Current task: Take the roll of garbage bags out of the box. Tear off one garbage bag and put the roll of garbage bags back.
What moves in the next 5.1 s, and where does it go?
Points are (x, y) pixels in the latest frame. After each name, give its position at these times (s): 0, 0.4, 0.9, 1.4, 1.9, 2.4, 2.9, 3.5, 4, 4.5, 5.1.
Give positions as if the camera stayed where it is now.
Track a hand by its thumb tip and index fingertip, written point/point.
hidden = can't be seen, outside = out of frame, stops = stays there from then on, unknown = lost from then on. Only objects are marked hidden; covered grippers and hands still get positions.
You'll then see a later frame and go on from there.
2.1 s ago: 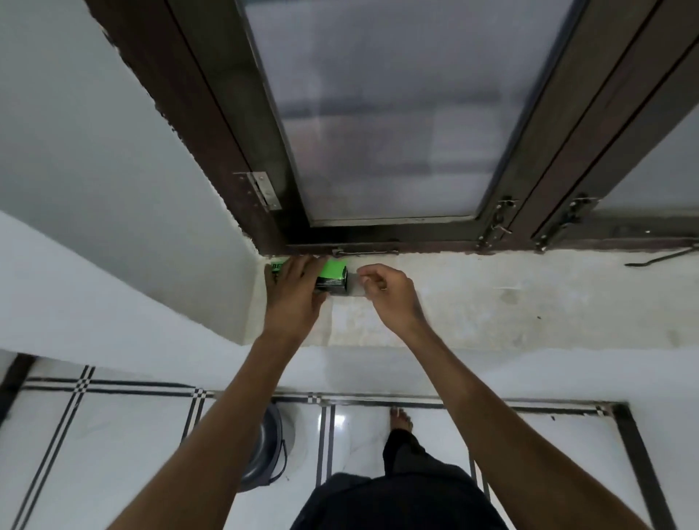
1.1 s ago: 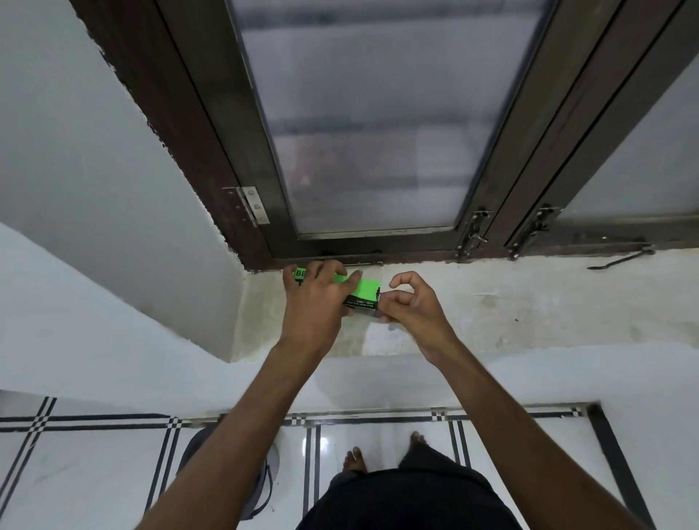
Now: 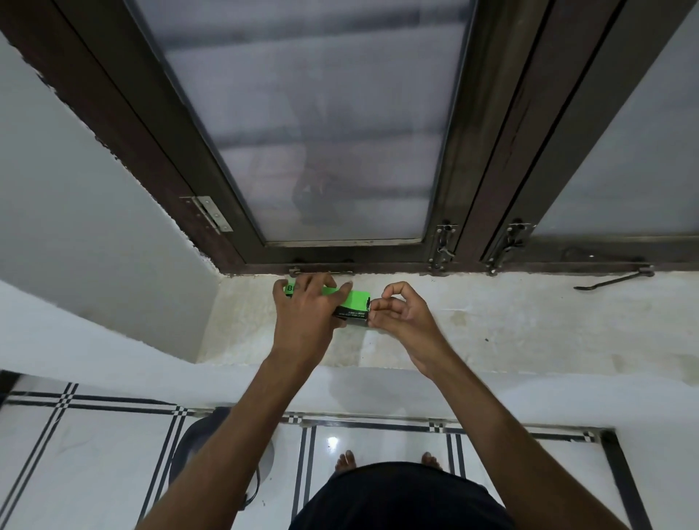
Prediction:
green and black garbage bag box: (329, 301) (329, 303) (328, 306) (333, 307) (287, 304) stops
roll of black garbage bags: hidden hidden hidden hidden (405, 315) (404, 312) (426, 332) (428, 311) (439, 303) (438, 315) (424, 324)
single black garbage bag: hidden hidden hidden hidden hidden hidden hidden (511, 303) (521, 300) (541, 315) (550, 327)
left hand: (334, 327)/(341, 287) (337, 322)/(346, 284) (340, 317)/(349, 278) (340, 325)/(348, 285) (307, 336)/(298, 284) (380, 329)/(395, 335) (392, 278)/(439, 300) (408, 267)/(443, 290) (447, 286)/(454, 292) (428, 282)/(455, 302) (426, 287)/(440, 302)
right hand: (369, 320)/(380, 300) (366, 315)/(374, 294) (366, 315)/(377, 298) (376, 318)/(386, 302) (437, 328)/(445, 306) (397, 332)/(414, 313) (452, 286)/(457, 304) (595, 260)/(583, 271) (581, 262)/(579, 249) (481, 285)/(511, 311) (561, 307)/(588, 315)

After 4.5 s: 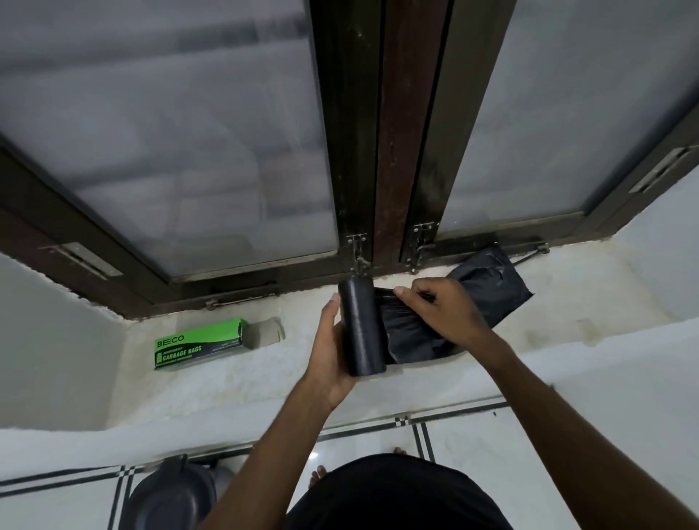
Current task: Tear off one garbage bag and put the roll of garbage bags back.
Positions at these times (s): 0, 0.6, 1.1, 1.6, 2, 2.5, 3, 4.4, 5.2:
green and black garbage bag box: (200, 344) (200, 344) (200, 344) (200, 344) (200, 344) (200, 344) (200, 344) (231, 347) (234, 346)
roll of black garbage bags: (362, 326) (351, 337) (365, 340) (362, 339) (308, 317) (338, 324) (324, 302) (293, 333) hidden
single black garbage bag: (459, 306) (470, 314) (498, 325) (510, 318) (525, 302) (494, 312) stops
left hand: (344, 295)/(378, 309) (345, 300)/(365, 310) (374, 313)/(381, 318) (372, 311)/(380, 316) (310, 286)/(326, 289) (327, 298)/(344, 295) (320, 302)/(307, 277) (247, 367)/(235, 325) (249, 361)/(236, 325)
right hand: (398, 288)/(429, 308) (472, 297)/(497, 299) (438, 293)/(437, 277) (388, 329)/(398, 334) (441, 293)/(444, 296) (403, 282)/(402, 267) (346, 315)/(345, 286) (303, 337)/(302, 315) (297, 321)/(285, 318)

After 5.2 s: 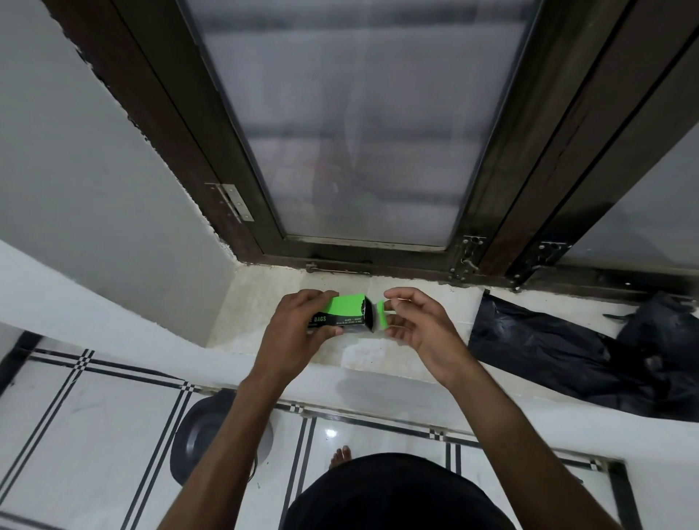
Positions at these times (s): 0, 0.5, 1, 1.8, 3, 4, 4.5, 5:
green and black garbage bag box: (330, 310) (332, 314) (327, 316) (314, 313) (312, 313) (319, 317) stops
left hand: (338, 328)/(334, 292) (339, 335)/(336, 297) (333, 336)/(334, 300) (320, 332)/(319, 297) (317, 329)/(316, 296) (326, 336)/(321, 300) stops
right hand: (392, 304)/(383, 298) (370, 316)/(370, 305) (361, 318)/(364, 303) (350, 319)/(351, 307) (360, 310)/(364, 311) (360, 308)/(359, 306) (361, 313)/(367, 294) (357, 323)/(363, 303)

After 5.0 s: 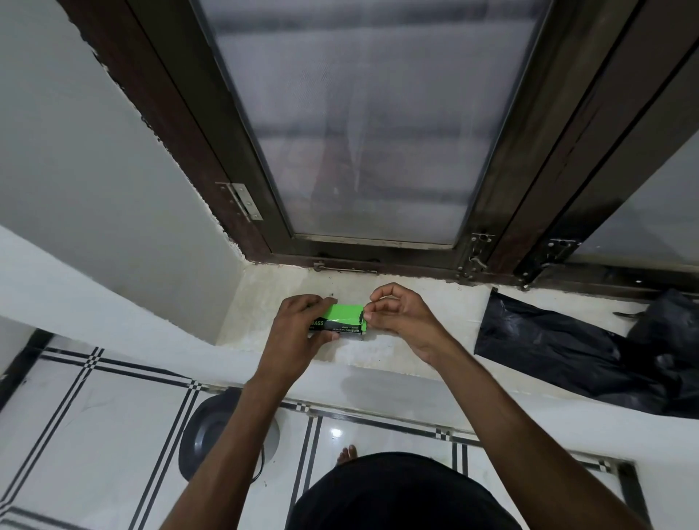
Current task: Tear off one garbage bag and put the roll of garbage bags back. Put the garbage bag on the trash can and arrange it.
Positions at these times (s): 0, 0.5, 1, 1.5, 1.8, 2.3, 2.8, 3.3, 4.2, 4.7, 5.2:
green and black garbage bag box: (328, 317) (327, 313) (320, 310) (299, 303) (286, 293) stops
single black garbage bag: (600, 358) (600, 358) (600, 358) (600, 358) (600, 358) (600, 358) (601, 360) (587, 355) outside outside outside
left hand: (332, 336)/(331, 299) (335, 332)/(331, 298) (325, 330)/(328, 297) (306, 321)/(309, 289) (292, 312)/(298, 278) (312, 316)/(307, 268) (546, 352)/(558, 351) (604, 396)/(617, 395) outside outside outside
right hand: (365, 322)/(371, 301) (366, 311)/(372, 300) (358, 322)/(362, 298) (334, 314)/(334, 292) (323, 303)/(324, 284) (356, 308)/(351, 293) outside outside outside outside outside

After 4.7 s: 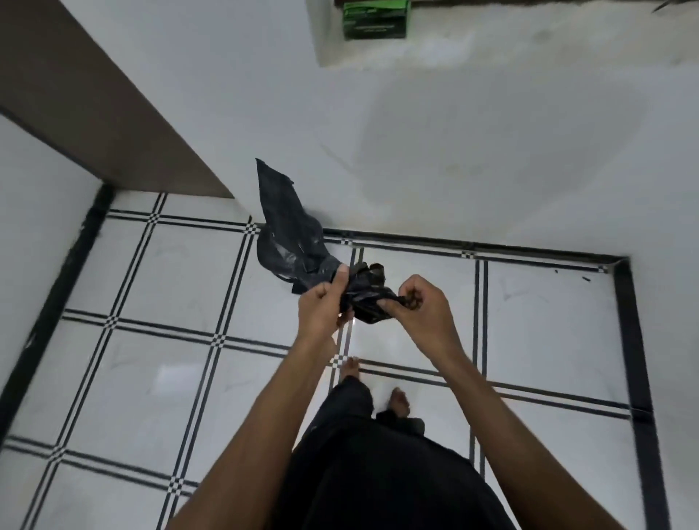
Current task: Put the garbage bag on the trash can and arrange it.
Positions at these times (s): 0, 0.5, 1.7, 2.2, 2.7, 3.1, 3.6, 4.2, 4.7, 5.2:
single black garbage bag: (311, 257) (278, 283) (163, 209) (181, 177) (182, 182) (163, 188) (171, 186) (181, 185) (211, 187) (232, 197)
left hand: (347, 267)/(343, 295) (252, 294)/(254, 316) (146, 193)/(158, 201) (140, 159)/(147, 153) (124, 187)/(134, 165) (95, 199)/(102, 196) (111, 165)/(119, 173) (115, 176)/(125, 169) (134, 185)/(138, 188) (158, 184)/(164, 191)
right hand: (381, 304)/(403, 306) (283, 283)/(283, 289) (179, 189)/(181, 171) (220, 170)/(194, 162) (205, 153)/(218, 159) (211, 187)/(214, 176) (230, 173)/(232, 176) (242, 185)/(234, 176) (280, 178)/(280, 176) (290, 187)/(301, 188)

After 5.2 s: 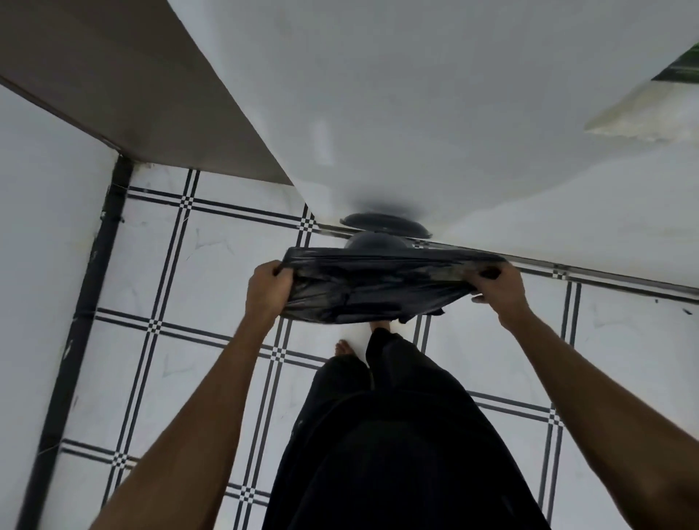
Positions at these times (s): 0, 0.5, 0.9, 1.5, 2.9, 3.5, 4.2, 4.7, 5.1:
single black garbage bag: (382, 284) (388, 291) (377, 273) (374, 270) (379, 259) (376, 264) (374, 270) (371, 264) (366, 264)
left hand: (290, 272)/(296, 279) (312, 280)/(313, 272) (329, 265)/(336, 273) (333, 270)/(330, 259) (332, 323)/(329, 320) (338, 284)/(339, 270) (337, 301)/(341, 303) (335, 292)/(333, 290) (335, 281)/(338, 284)
right hand: (463, 275)/(472, 271) (448, 302)/(463, 279) (412, 285)/(420, 267) (412, 272)/(417, 265) (425, 273)/(412, 269) (411, 300)/(410, 297) (403, 310)/(404, 296) (409, 292)/(403, 288) (367, 267)/(367, 264)

